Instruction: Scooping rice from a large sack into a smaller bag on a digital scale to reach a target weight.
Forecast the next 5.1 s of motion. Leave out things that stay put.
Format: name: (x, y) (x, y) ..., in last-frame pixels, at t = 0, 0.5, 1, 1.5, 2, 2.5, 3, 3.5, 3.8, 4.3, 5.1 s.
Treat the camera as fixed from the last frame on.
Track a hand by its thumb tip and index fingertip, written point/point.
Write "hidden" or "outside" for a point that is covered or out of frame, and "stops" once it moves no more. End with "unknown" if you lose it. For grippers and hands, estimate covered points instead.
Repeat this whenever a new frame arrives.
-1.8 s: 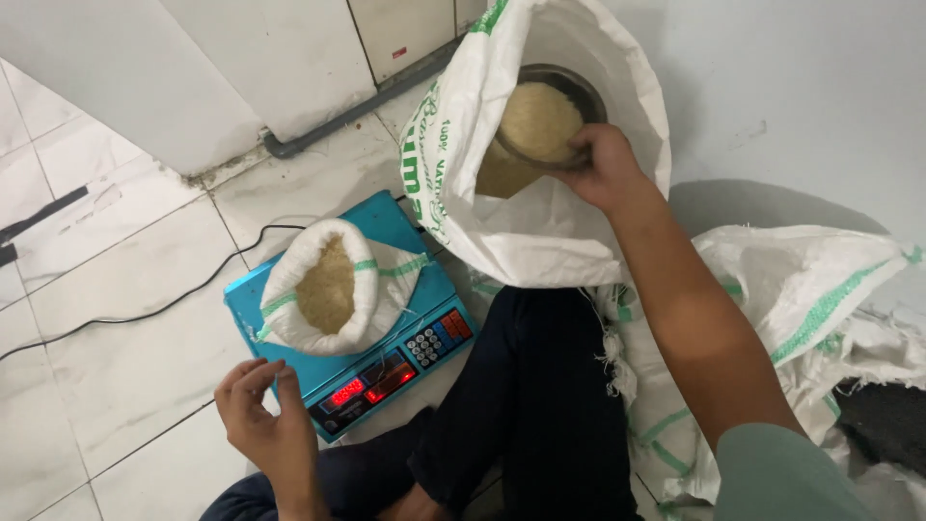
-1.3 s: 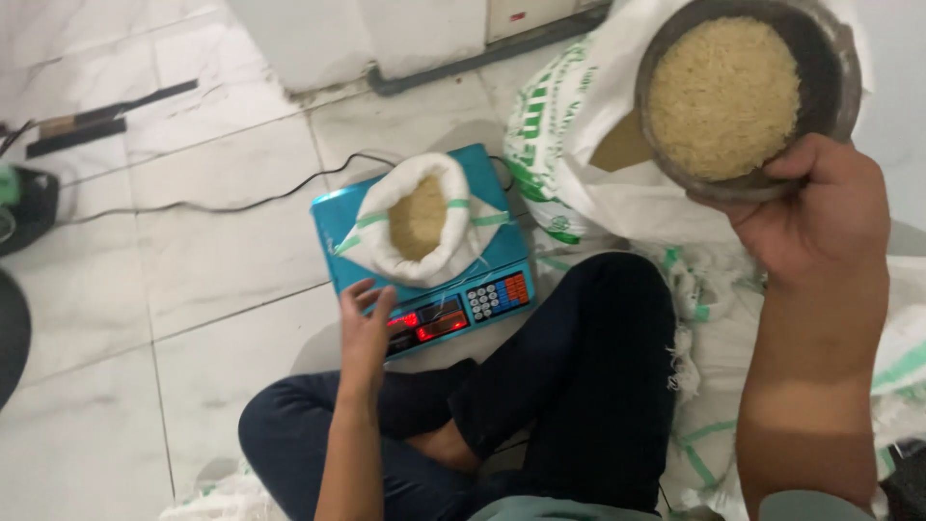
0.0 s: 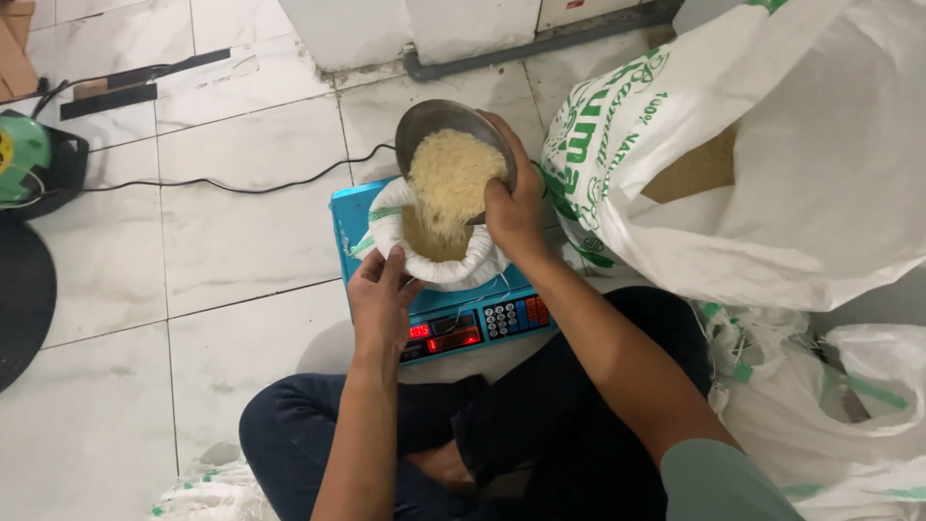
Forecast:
metal bowl: (454, 161) (450, 163) (444, 171) (434, 174) (414, 197) (867, 173) (717, 131) (664, 116) (678, 121) (835, 130) (448, 156)
small white rice bag with green stripes: (434, 239) (431, 243) (430, 244) (432, 244) (431, 248) (466, 219) (466, 219) (466, 219) (466, 219) (466, 219) (428, 252)
left hand: (397, 247)/(397, 241) (396, 248)/(396, 242) (396, 249)/(397, 242) (398, 250)/(398, 244) (399, 252)/(399, 246) (474, 308)/(454, 287) (677, 226)/(691, 216) (633, 257)/(671, 234) (497, 286)/(500, 269) (416, 286)/(388, 269) (421, 264)/(407, 261)
right hand: (491, 190)/(488, 112) (493, 186)/(486, 112) (487, 190)/(473, 121) (479, 190)/(451, 135) (448, 201)/(398, 204) (892, 227)/(911, 126) (671, 104)/(691, 96) (673, 120)/(670, 111) (703, 153)/(684, 127) (858, 191)/(846, 146) (481, 200)/(503, 120)

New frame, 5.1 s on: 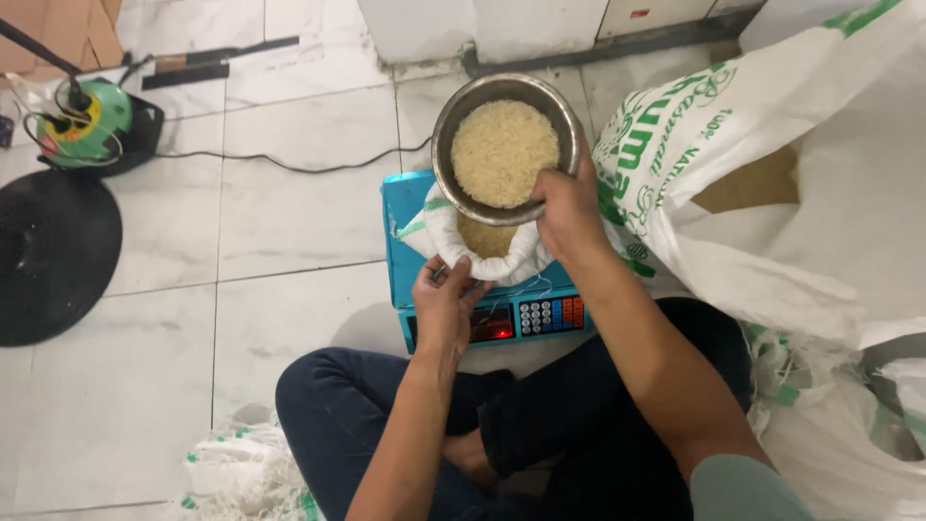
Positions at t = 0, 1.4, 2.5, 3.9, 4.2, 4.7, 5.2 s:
metal bowl: (506, 149) (509, 158) (502, 156) (612, 168) outside (780, 150) (708, 125)
small white rice bag with green stripes: (477, 242) (481, 233) (479, 228) (496, 210) stops
left hand: (467, 253)/(452, 250) (460, 259)/(453, 250) (465, 256)/(451, 252) (469, 310)/(467, 297) (620, 391)/(624, 376) (693, 257)/(647, 233) (656, 270)/(637, 246)
right hand: (536, 193)/(564, 117) (548, 191)/(538, 118) (542, 178)/(527, 116) (643, 237)/(659, 212) outside (706, 101)/(730, 102) (709, 146)/(698, 122)

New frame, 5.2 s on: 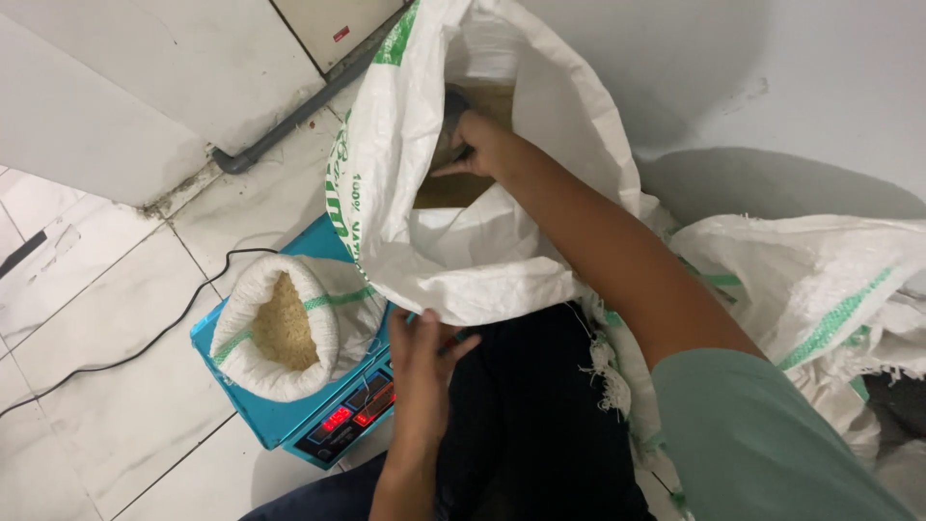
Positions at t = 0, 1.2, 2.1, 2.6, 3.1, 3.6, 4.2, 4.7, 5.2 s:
metal bowl: (451, 127) (508, 136) (248, 297) (245, 301) (236, 308) (238, 305) (222, 316) (205, 344) (526, 173)
small white rice bag with green stripes: (291, 324) (291, 324) (279, 360) (279, 359) (284, 358) (288, 355) (292, 351) (301, 349) (298, 321)
left hand: (426, 315)/(420, 289) (271, 387)/(271, 378) (247, 388)/(263, 371) (243, 391)/(261, 373) (245, 389)/(263, 373) (251, 385)/(263, 372) (253, 380)/(263, 368) (257, 380)/(264, 366) (352, 366)/(309, 352)
right hand: (460, 146)/(447, 126) (554, 203)/(524, 146) (306, 306)/(247, 249) (303, 309)/(241, 258) (295, 314)/(229, 268) (295, 307)/(236, 260) (280, 310)/(207, 282) (234, 342)/(187, 354) (582, 182)/(506, 102)

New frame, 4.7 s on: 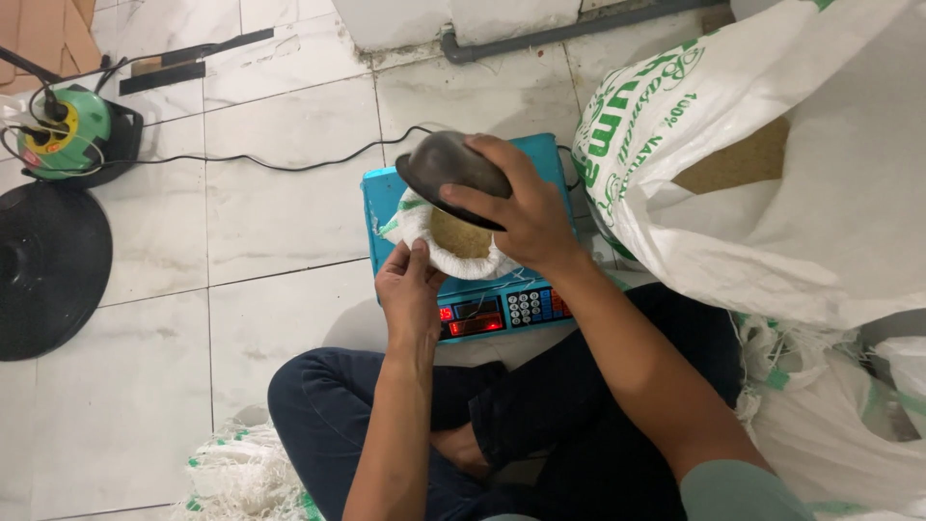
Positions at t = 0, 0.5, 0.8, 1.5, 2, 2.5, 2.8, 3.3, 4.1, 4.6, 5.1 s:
metal bowl: (454, 178) outside (802, 141) (676, 109) (726, 115) (846, 129) outside (529, 118) (489, 164) (485, 164) (481, 168)
small white rice bag with green stripes: (460, 234) (484, 208) (484, 208) (484, 208) (484, 208) (484, 208) (484, 208) (466, 231) (452, 235) stops
left hand: (418, 239)/(423, 231) (540, 275)/(516, 239) (692, 257)/(638, 220) (685, 265)/(660, 226) (633, 287)/(626, 233) (453, 253)/(421, 233) (445, 252)/(418, 241) (433, 247)/(425, 237) stops
right hand: (476, 191)/(438, 178) outside (748, 85)/(772, 72) (694, 110)/(702, 108) (773, 145)/(753, 125) (887, 183)/(862, 144) outside (572, 199)/(570, 103) (522, 198)/(544, 122) (520, 198)/(535, 120) (515, 200)/(530, 125)

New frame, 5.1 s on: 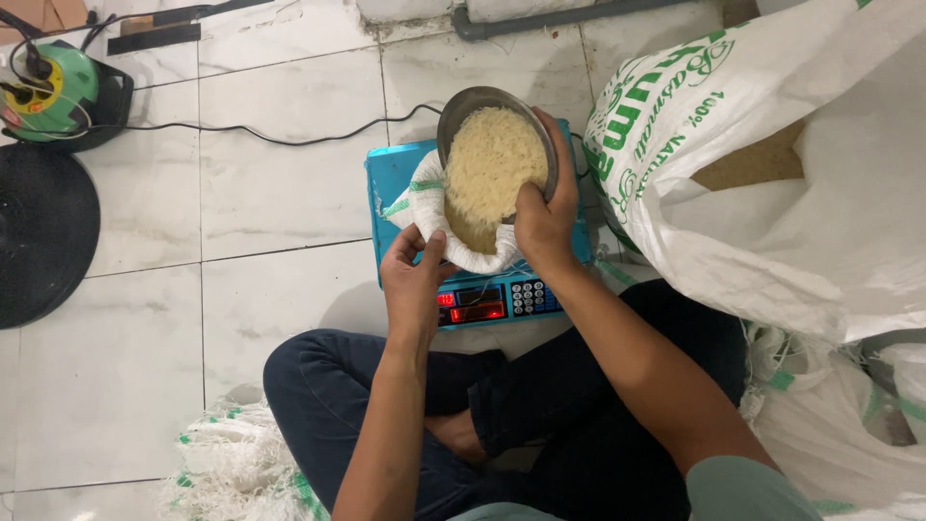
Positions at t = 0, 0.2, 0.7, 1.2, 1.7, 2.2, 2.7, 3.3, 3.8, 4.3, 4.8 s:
metal bowl: (496, 153) (495, 156) (494, 155) (494, 154) (491, 156) (490, 155) (476, 154) (545, 95) (510, 115) (519, 163) (861, 120)
small white rice bag with green stripes: (462, 224) (462, 224) (463, 222) (464, 223) (467, 220) (468, 218) (467, 218) (476, 204) (456, 202) (462, 212) (512, 189)
left hand: (440, 232)/(432, 221) (440, 233)/(431, 221) (441, 232)/(432, 221) (441, 232)/(429, 218) (441, 235)/(432, 218) (436, 235)/(427, 220) (429, 236)/(418, 223) (409, 183)/(395, 181) (392, 157)/(381, 169) (408, 164)/(399, 200) (675, 242)/(755, 209)
right hand: (529, 189)/(551, 109) (526, 188)/(546, 108) (526, 187)/(538, 109) (529, 184)/(535, 107) (530, 181)/(519, 117) (531, 181)/(513, 117) (523, 178)/(476, 141) (568, 123)/(618, 78) (534, 113)/(543, 123) (567, 149)/(567, 109) (906, 118)/(918, 67)

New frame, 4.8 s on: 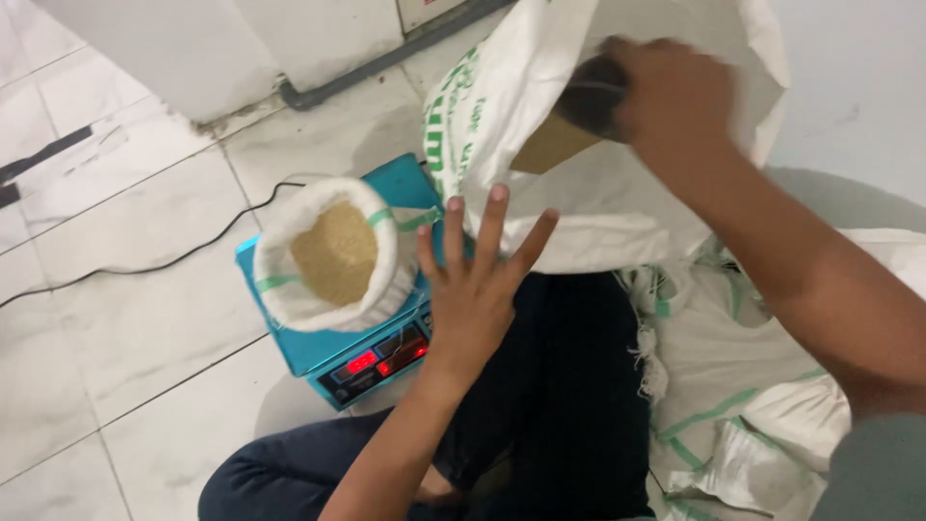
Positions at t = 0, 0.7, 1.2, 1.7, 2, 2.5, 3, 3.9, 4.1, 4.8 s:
metal bowl: (596, 98) (511, 130) (558, 123) (625, 114) (651, 112) (661, 103) (454, 160) (319, 198) (320, 199) (312, 200)
small white rice bag with green stripes: (336, 255) (336, 255) (336, 255) (336, 255) (336, 255) (336, 255) (325, 269) (320, 281) stops
left hand: (491, 250)/(529, 204) (512, 200)/(529, 197) (437, 319)/(424, 277) (331, 358)/(303, 341) (306, 337)/(294, 321) (338, 322)/(332, 309) (321, 319)/(312, 309) (303, 324)/(304, 304) stops
right hand: (624, 87)/(612, 47) (531, 112)/(532, 118) (592, 133)/(571, 118) (654, 155)/(639, 114) (679, 159)/(666, 115) (690, 153)/(669, 118) (527, 225)/(468, 126) (373, 234)/(342, 149) (371, 232)/(341, 150) (365, 235)/(328, 153)

